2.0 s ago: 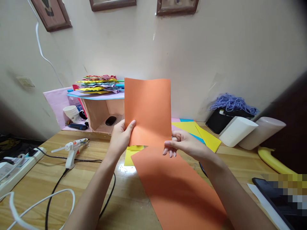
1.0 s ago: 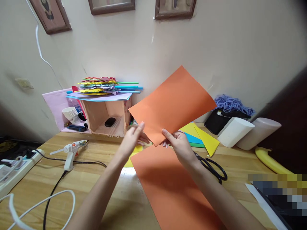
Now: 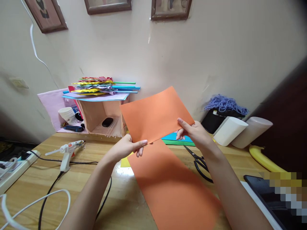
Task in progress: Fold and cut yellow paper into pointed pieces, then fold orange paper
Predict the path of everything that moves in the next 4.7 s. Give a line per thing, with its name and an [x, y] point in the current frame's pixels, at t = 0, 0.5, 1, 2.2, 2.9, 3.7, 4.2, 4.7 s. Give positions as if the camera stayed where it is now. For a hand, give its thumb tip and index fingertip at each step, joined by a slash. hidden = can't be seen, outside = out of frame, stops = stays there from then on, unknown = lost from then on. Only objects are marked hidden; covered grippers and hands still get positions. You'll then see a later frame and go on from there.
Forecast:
orange paper sheet, creased and torn in half: [156, 116] [155, 113] [157, 112] [154, 118] [151, 114] [160, 113] [162, 117] [159, 119]
left hand: [149, 141]/[140, 156] [149, 136]/[144, 153] [148, 137]/[148, 147] [138, 132]/[138, 136] [151, 138]/[150, 139] [130, 132]/[129, 133] [133, 126]/[136, 128] [151, 143]/[150, 144]
right hand: [178, 120]/[179, 137] [158, 137]/[156, 136] [162, 135]/[161, 137] [169, 128]/[176, 133] [167, 126]/[165, 123] [174, 125]/[171, 121] [181, 126]/[179, 125] [182, 119]/[178, 118]

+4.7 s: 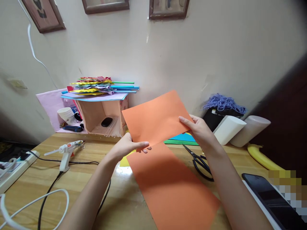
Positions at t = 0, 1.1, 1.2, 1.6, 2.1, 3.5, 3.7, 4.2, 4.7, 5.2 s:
orange paper sheet, creased and torn in half: [157, 119] [149, 113] [148, 114] [143, 115] [158, 141] [161, 137] [161, 145] [159, 154] [158, 186] [158, 187]
left hand: [149, 143]/[149, 143] [143, 139]/[140, 139] [141, 139]/[138, 139] [135, 139]/[132, 139] [139, 152]/[139, 151] [136, 129]/[136, 134] [154, 140]/[154, 138] [154, 140]/[156, 139] [121, 162]/[116, 147] [149, 164]/[151, 157]
right hand: [180, 118]/[176, 118] [164, 132]/[163, 134] [168, 129]/[167, 130] [179, 122]/[179, 124] [183, 126]/[178, 124] [171, 137]/[173, 141] [162, 142]/[168, 146] [151, 148]/[152, 145] [185, 163]/[195, 170] [185, 165]/[194, 173]

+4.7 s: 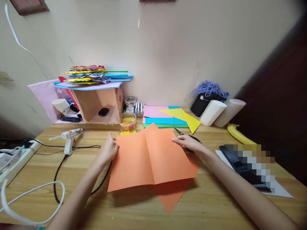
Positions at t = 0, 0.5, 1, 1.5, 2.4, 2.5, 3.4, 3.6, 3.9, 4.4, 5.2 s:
orange paper sheet, creased and torn in half: [151, 158] [152, 160] [152, 161] [152, 161] [153, 158] [153, 158] [155, 154] [154, 153] [154, 154] [154, 155] [156, 152]
left hand: [120, 143]/[114, 131] [144, 144]/[146, 138] [145, 143]/[147, 137] [145, 143]/[146, 137] [148, 150]/[147, 138] [148, 150]/[147, 138] [148, 150]/[148, 138] stops
right hand: [173, 139]/[182, 144] [174, 142]/[181, 148] [174, 146]/[181, 153] [175, 148]/[182, 155] [174, 141]/[181, 148] [174, 142]/[182, 149] [176, 140]/[178, 144] [174, 138]/[176, 143] [175, 142]/[183, 148] [177, 150]/[182, 154] [180, 147]/[180, 148]

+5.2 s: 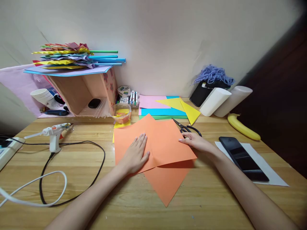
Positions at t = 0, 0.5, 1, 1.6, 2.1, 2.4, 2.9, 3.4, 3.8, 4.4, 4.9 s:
orange paper sheet, creased and torn in half: [152, 148] [153, 147] [154, 142] [139, 150] [138, 151] [140, 148] [125, 142] stops
whole orange paper sheet: [166, 179] [166, 179] [166, 179] [164, 161] [173, 148] [195, 106] [155, 131] [156, 138] [142, 145] stops
right hand: [178, 140]/[178, 141] [184, 151]/[183, 151] [181, 145]/[175, 142] [172, 142]/[174, 133] [185, 131]/[189, 133] [214, 116]/[217, 116] [168, 140]/[167, 134] [177, 135]/[175, 127] [165, 155]/[150, 145] [163, 157]/[151, 149] unknown

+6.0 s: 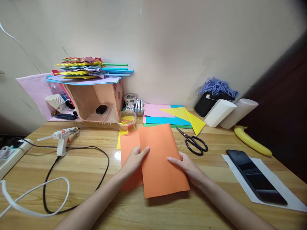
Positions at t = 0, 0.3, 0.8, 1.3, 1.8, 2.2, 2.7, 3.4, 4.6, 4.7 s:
whole orange paper sheet: [162, 160] [161, 160] [160, 160] [159, 160] [158, 161] [159, 161] [160, 163] [161, 164] [161, 167] [161, 168]
left hand: [151, 147]/[154, 148] [150, 147]/[153, 147] [148, 147]/[152, 147] [149, 146]/[152, 146] [148, 149]/[145, 157] [150, 149]/[148, 156] [152, 149]/[151, 157] [153, 150]/[152, 158] [154, 152]/[150, 160] [154, 152]/[148, 161]
right hand: [169, 157]/[164, 153] [168, 158]/[163, 153] [167, 159]/[162, 154] [167, 158]/[161, 154] [169, 154]/[165, 154] [173, 148]/[172, 151] [173, 148]/[169, 144] [172, 149]/[169, 146] [176, 144]/[176, 147] [177, 143]/[178, 148]

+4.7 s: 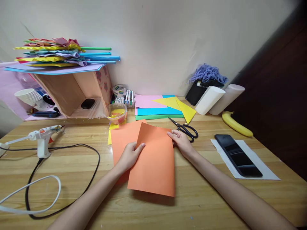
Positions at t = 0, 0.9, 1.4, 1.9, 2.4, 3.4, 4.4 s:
whole orange paper sheet: [153, 158] [151, 151] [152, 145] [150, 142] [148, 139] [148, 131] [148, 130]
left hand: [145, 144]/[140, 153] [142, 140]/[140, 149] [147, 148]/[147, 149] [144, 145]/[145, 147] [141, 142]/[143, 145] stops
right hand: [168, 133]/[170, 137] [162, 141]/[158, 144] [164, 138]/[160, 140] [162, 142]/[158, 146] [161, 149]/[156, 148] [160, 147]/[158, 150] [161, 149]/[157, 148]

